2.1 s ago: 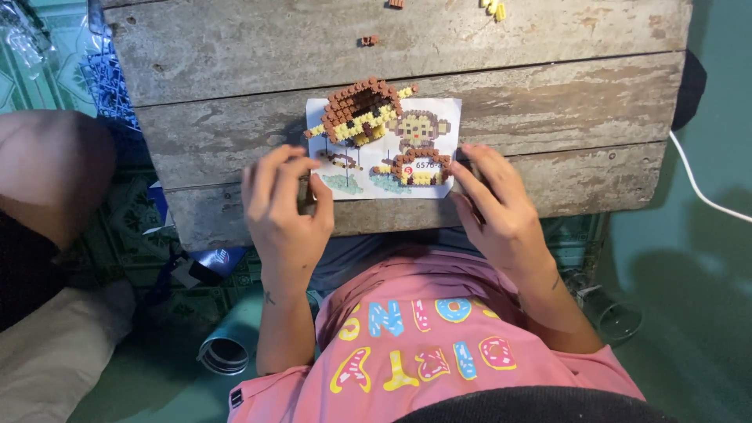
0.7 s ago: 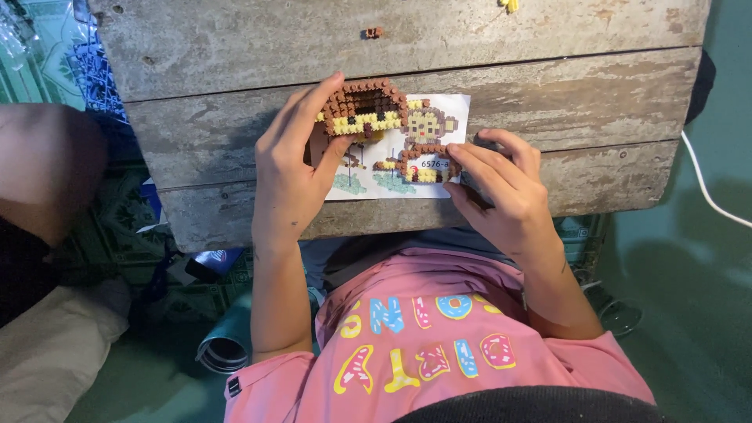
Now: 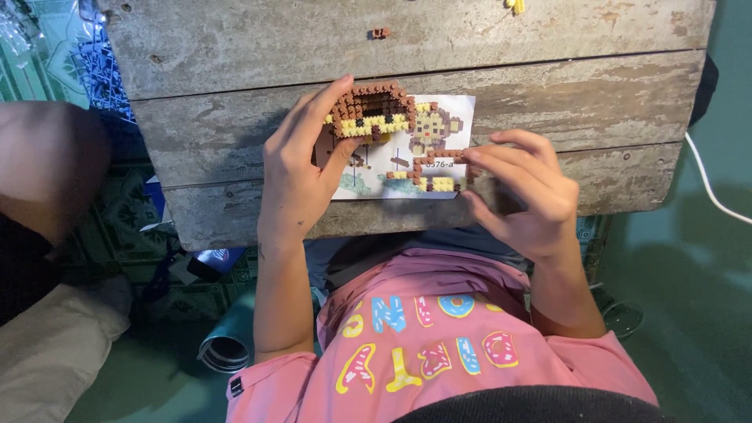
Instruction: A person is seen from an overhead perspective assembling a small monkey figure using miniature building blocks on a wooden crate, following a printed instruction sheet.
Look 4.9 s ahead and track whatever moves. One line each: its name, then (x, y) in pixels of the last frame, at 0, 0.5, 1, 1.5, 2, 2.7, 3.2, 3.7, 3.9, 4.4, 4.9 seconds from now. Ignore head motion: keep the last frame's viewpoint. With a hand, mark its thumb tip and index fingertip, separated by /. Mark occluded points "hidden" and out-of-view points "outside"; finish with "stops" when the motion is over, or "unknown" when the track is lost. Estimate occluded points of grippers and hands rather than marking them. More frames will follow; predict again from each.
brown and yellow block monkey figure: (372, 113) (369, 117) (368, 113) (370, 112) (375, 110) (383, 108) (385, 108) (387, 110) (393, 111) (403, 112) (412, 113)
ring-shaped brown and yellow block layer: (442, 170) (388, 114) (376, 107) (372, 106) (374, 105) (383, 120) (387, 120) (387, 105) (393, 106) hidden hidden
left hand: (355, 136)/(347, 84) (358, 140)/(340, 83) (355, 141)/(340, 89) (363, 137)/(336, 93) (329, 111)/(328, 96) (341, 128)/(338, 110) (360, 132)/(343, 114) (353, 117)/(347, 92) (362, 117)/(357, 95) (392, 146)/(383, 102) (403, 141)/(395, 114)
right hand: (461, 184)/(473, 156) (423, 128)/(424, 104) (410, 122)/(408, 100) (403, 122)/(403, 98) (405, 119)/(403, 95) (421, 126)/(424, 93) (418, 122)/(426, 96) (422, 107)/(428, 80) (428, 102)/(428, 77) (416, 138)/(423, 101) (423, 140)/(432, 111)

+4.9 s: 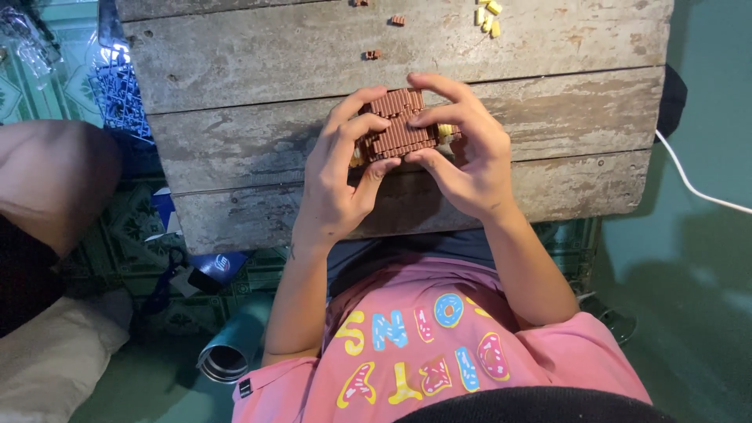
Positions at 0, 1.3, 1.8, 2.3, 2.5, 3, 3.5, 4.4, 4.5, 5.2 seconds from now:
brown and yellow block monkey figure: (399, 125) (388, 125) (388, 148) (397, 160) (400, 168) (399, 171) (398, 169) (399, 183) (397, 182) (397, 139)
left hand: (392, 150)/(384, 126) (391, 158)/(376, 114) (374, 158)/(359, 110) (396, 175)/(371, 113) (392, 181)/(385, 142) (391, 176)/(391, 146) (391, 178)/(382, 141) (368, 200)/(362, 164) (380, 216)/(364, 163) (379, 157)/(372, 152)
right hand: (409, 148)/(417, 123) (416, 140)/(425, 112) (396, 198)/(433, 97) (391, 178)/(411, 139) (391, 181)/(413, 140) (392, 183)/(414, 145) (392, 179)/(405, 145) (396, 192)/(426, 153) (395, 191)/(426, 156) (395, 281)/(401, 278)

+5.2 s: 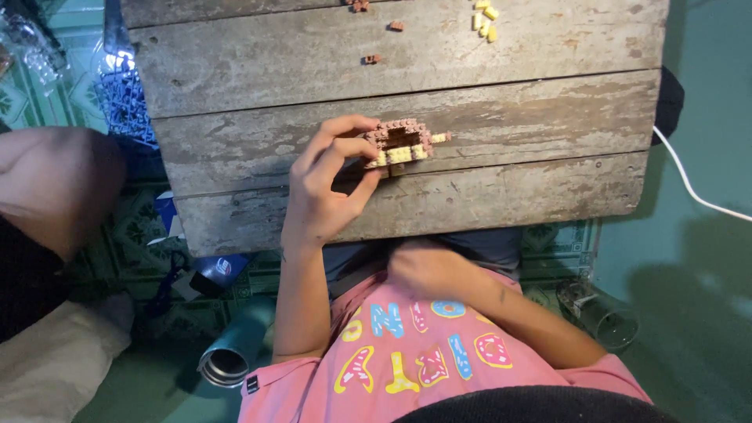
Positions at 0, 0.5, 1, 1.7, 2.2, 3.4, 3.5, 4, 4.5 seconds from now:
brown and yellow block monkey figure: (397, 145) (393, 153) (397, 152) (399, 151) (372, 132) (369, 131) (369, 131) (369, 130) (292, 155)
printed instruction sheet: hidden hidden hidden (415, 292) (459, 174) (452, 215) (449, 209) (426, 184) (399, 156)
left hand: (380, 162)/(373, 156) (387, 172)/(377, 127) (389, 173)/(381, 120) (389, 167)/(419, 133) (361, 142)/(391, 112) (395, 236)/(383, 226) (392, 232)/(381, 224) (367, 155)/(354, 103) (298, 169)/(249, 142)
right hand: (396, 285)/(401, 282) (380, 262)/(377, 252) (374, 261)/(360, 235) (441, 303)/(434, 288) (471, 198)/(498, 160) (468, 207)/(479, 183) (466, 196)/(468, 186) (425, 200)/(422, 169) (400, 185)/(357, 164)

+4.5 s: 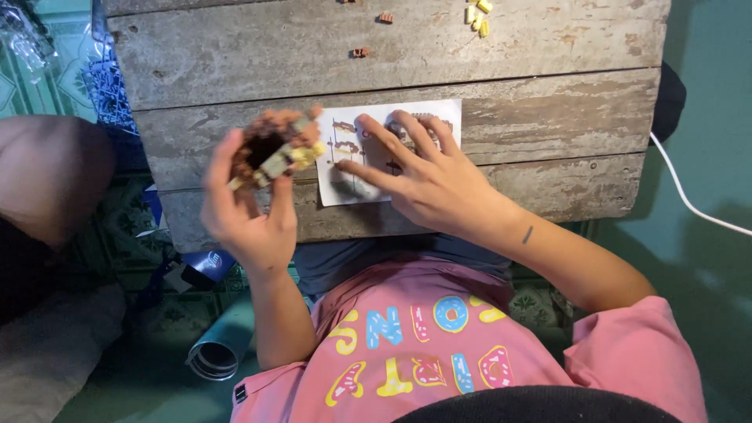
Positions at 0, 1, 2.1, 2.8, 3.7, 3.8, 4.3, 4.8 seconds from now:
brown and yellow block monkey figure: (276, 149) (297, 124) stops
tiny yellow block: hidden hidden hidden hidden hidden hidden (473, 138) (424, 172)
left hand: (283, 165)/(229, 136) (278, 162)/(257, 117) (433, 84)/(459, 80) (423, 184)/(428, 182) (414, 173)/(411, 167) stops

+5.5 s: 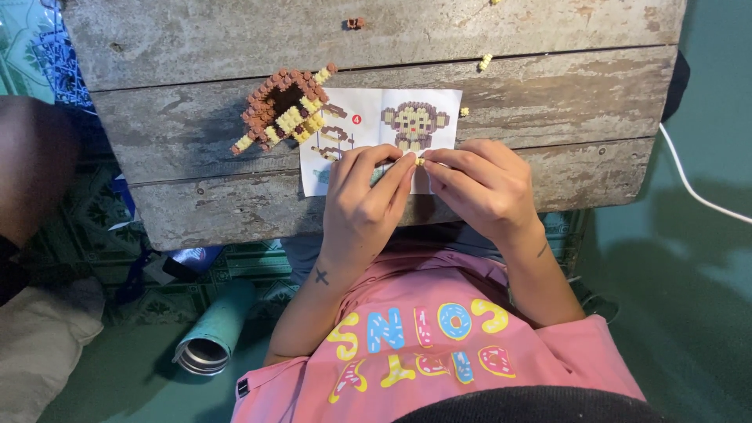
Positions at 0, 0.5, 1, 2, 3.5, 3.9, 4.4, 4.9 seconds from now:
tiny yellow block: (464, 112) (464, 112) (452, 129) (428, 161) stops
tiny yellow block: (484, 62) (484, 62) (484, 62) (484, 62) (485, 67) (474, 136) (440, 160) (440, 160)
right hand: (435, 158)/(429, 166) (468, 135)/(457, 135) (451, 155)/(451, 162) (442, 158)/(438, 166) (496, 60)/(491, 62) (486, 141)/(479, 143) (451, 157)/(447, 166) (451, 158)/(447, 166)

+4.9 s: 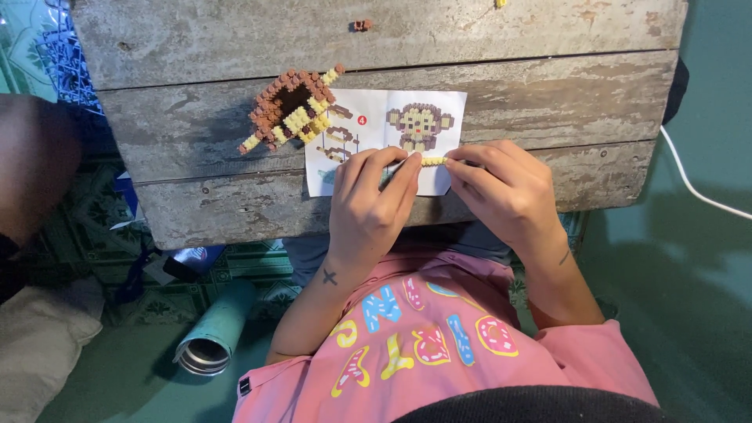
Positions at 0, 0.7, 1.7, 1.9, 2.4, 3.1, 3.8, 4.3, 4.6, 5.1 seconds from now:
tiny yellow block: (428, 161) (428, 162) (434, 169) (432, 170) (430, 170) (426, 171) stops
tiny yellow block: (436, 161) (437, 162) (443, 174) (441, 175) (437, 178) (431, 181) stops
left hand: (413, 164)/(420, 156) (415, 164)/(421, 156) (438, 176)/(419, 168) (437, 174)/(420, 167) (440, 179)/(419, 164) (429, 180)/(418, 164) stops
right hand: (454, 158)/(451, 166) (454, 163)/(454, 170) (418, 22)/(427, 33) (437, 144)/(431, 138) (439, 145)/(438, 148) (431, 147)/(432, 152) (439, 73)/(420, 75) unknown

